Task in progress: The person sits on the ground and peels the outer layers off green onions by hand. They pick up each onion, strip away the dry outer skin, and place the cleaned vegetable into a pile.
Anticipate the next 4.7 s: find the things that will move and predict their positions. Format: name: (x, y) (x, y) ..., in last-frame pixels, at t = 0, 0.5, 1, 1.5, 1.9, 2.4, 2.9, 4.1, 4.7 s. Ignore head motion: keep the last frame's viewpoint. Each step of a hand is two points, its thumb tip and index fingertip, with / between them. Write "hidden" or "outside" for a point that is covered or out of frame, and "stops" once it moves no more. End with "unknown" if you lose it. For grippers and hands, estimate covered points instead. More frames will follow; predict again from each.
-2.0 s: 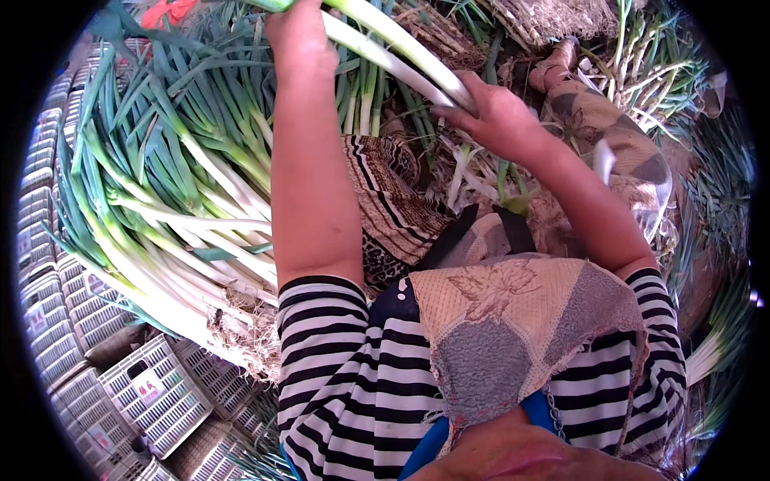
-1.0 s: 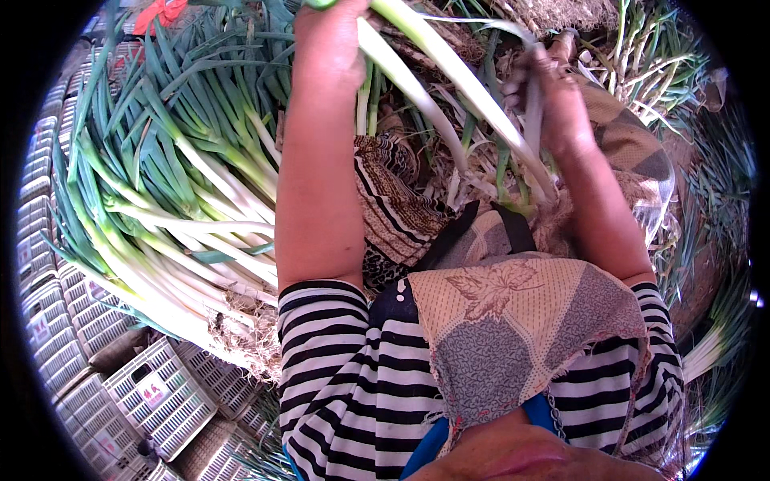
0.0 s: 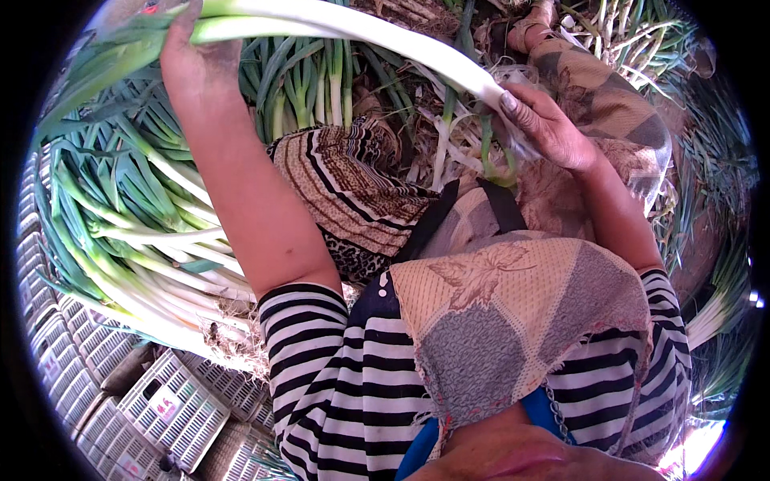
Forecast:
green onion: (319, 13) (323, 46) (344, 66) (352, 60) (350, 24) (305, 7) outside hidden hidden
green onion: (277, 28) (261, 44) (253, 48) (401, 55) (397, 26) outside outside outside outside
left hand: (191, 12)/(200, 4) (187, 12)/(196, 9) (185, 3)/outside outside outside outside outside unknown
right hand: (501, 99)/(483, 99) (490, 135)/(479, 126) (472, 140)/(466, 134) (488, 150)/(468, 137) (507, 158)/(489, 149) (529, 154)/(520, 151) (498, 56)/(490, 25) (499, 67)/(492, 46) (464, 113)/(436, 87)

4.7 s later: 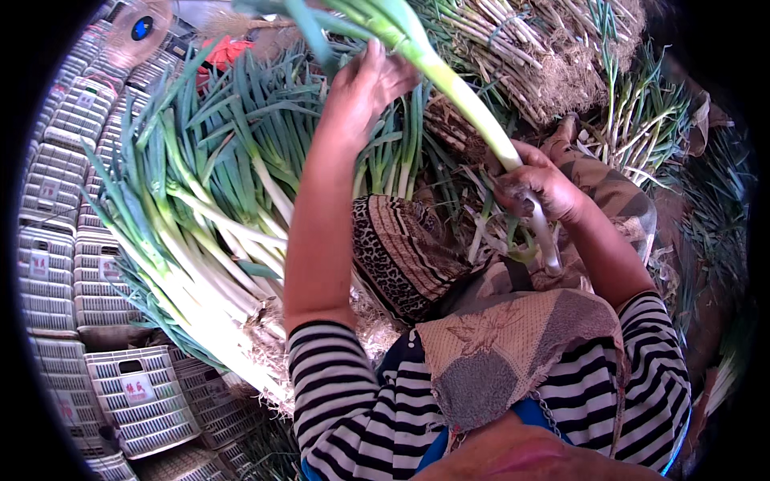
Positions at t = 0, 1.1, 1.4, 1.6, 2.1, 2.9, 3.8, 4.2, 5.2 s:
green onion: (448, 82) (474, 103) (419, 92) (411, 101) (430, 117) (434, 116) (435, 132) (430, 134) (437, 134)
left hand: (368, 39)/(400, 40) (439, 53)/(445, 55) (332, 55)/(355, 54) (318, 57)/(335, 60) (374, 54)/(370, 73) (395, 56)/(395, 71) (387, 62)/(392, 73) (356, 48)/(372, 69) (368, 44)/(370, 58)
right hand: (505, 179)/(491, 166) (479, 82)/(480, 84) (559, 187)/(563, 179) (577, 201)/(585, 186) (480, 158)/(473, 145) (472, 168)/(475, 152) (545, 113)/(534, 113) (600, 189)/(605, 177) (491, 192)/(484, 183)

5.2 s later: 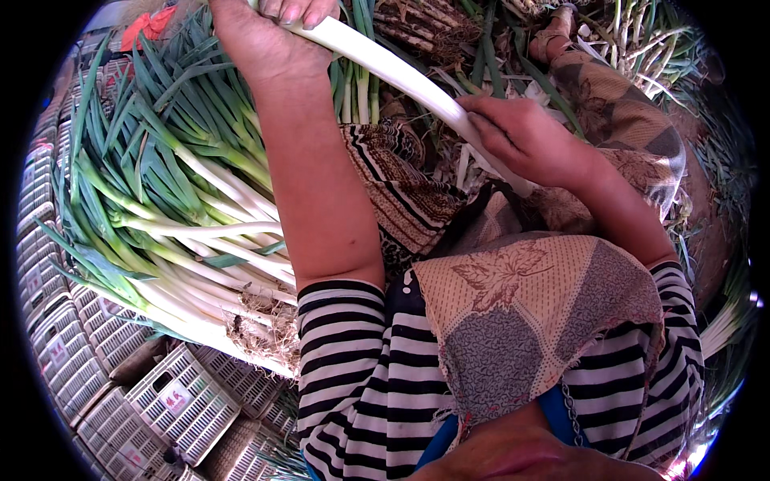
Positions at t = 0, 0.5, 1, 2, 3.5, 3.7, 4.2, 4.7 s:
green onion: (373, 58) (375, 58) (386, 61) (398, 47) (372, 22) (383, 15) (364, 38) (369, 49)
left hand: outside outside outside outside outside outside (194, 0)/outside outside
right hand: (475, 123)/(463, 107) (467, 114)/(452, 105) (468, 126)/(453, 119) (473, 79)/(453, 76) (566, 130)/(588, 84) (545, 116)/(545, 85) (508, 126)/(503, 101) (502, 138)/(495, 114)

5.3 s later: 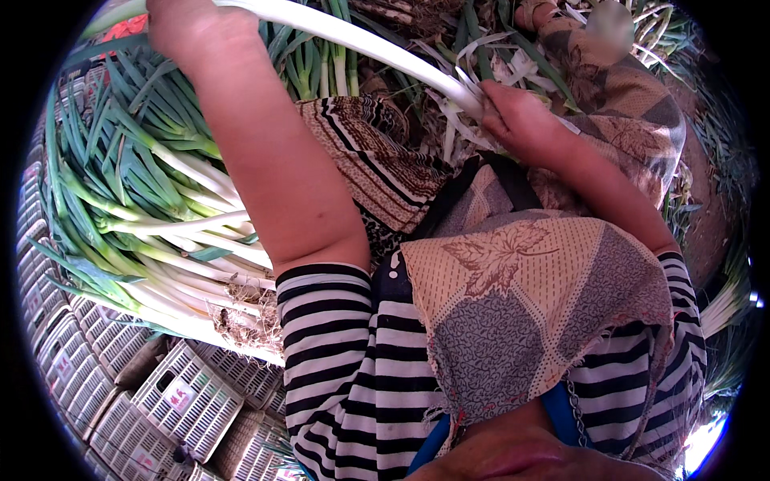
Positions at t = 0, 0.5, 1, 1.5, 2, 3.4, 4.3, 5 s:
green onion: (319, 24) (306, 27) (323, 26) outside (287, 18) (278, 61) stops
right hand: (483, 117)/(482, 97) (482, 125)/(474, 106) (476, 196)/(455, 185) (573, 86)/(532, 96) (633, 156)/(624, 169) (456, 21)/(455, 5) outside (728, 214)/(709, 172)

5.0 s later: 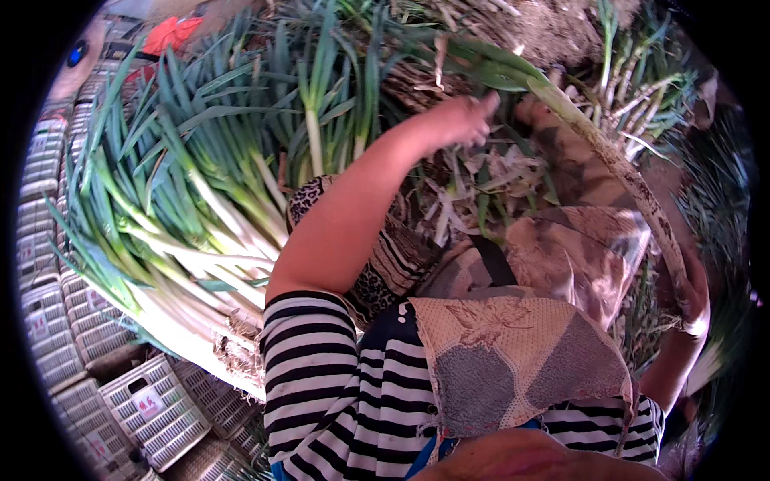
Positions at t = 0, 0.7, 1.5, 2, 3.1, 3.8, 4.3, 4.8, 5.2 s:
green onion: (563, 106) (483, 87) (393, 97) (401, 94) (413, 99) (293, 103) (334, 103) (394, 97) (371, 94)
left hand: (499, 99)/(486, 125) (431, 10)/(445, 5) (285, 16)/(288, 17) outside/(296, 2) outside/(334, 7) (213, 58)/(230, 65) (261, 37)/(273, 55) (312, 14)/(320, 27) (292, 14)/(305, 31)
right hand: (682, 280)/(668, 246) (484, 94)/(494, 73) (532, 200)/(539, 175) (458, 161)/(459, 131) (470, 184)/(468, 167) (559, 257)/(559, 256) (515, 212)/(511, 190) (453, 193)/(457, 160) (466, 175)/(448, 197)

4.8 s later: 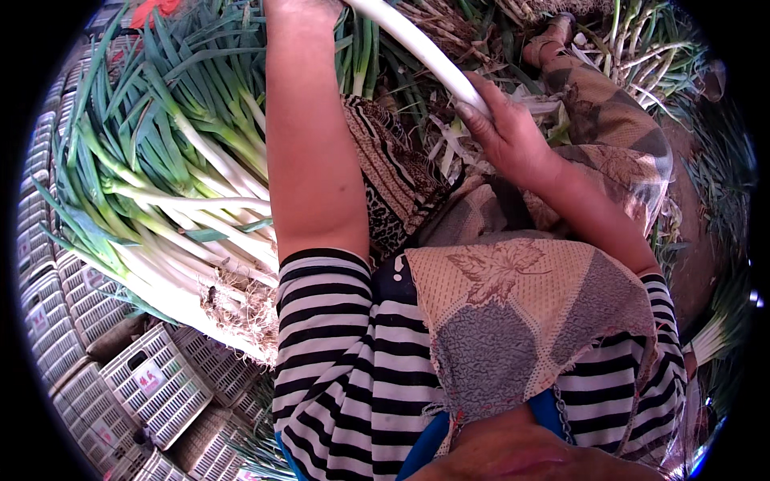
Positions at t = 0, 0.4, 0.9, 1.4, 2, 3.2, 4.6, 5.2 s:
green onion: (391, 22) (365, 22) (326, 61) stops
green onion: hidden hidden hidden hidden (419, 28) (503, 73) outside outside
green onion: hidden hidden hidden hidden (426, 16) (510, 63) (683, 58) hidden
left hand: outside outside (244, 103)/(228, 106) (448, 94)/(449, 71) (376, 110)/(393, 86) (505, 69)/(509, 96) unknown
right hand: (459, 109)/(462, 78) (473, 95)/(454, 121) (505, 137)/(501, 145) (487, 124)/(488, 120) (408, 34)/(416, 12) (549, 109)/(544, 98) (665, 127)/(660, 114) outside

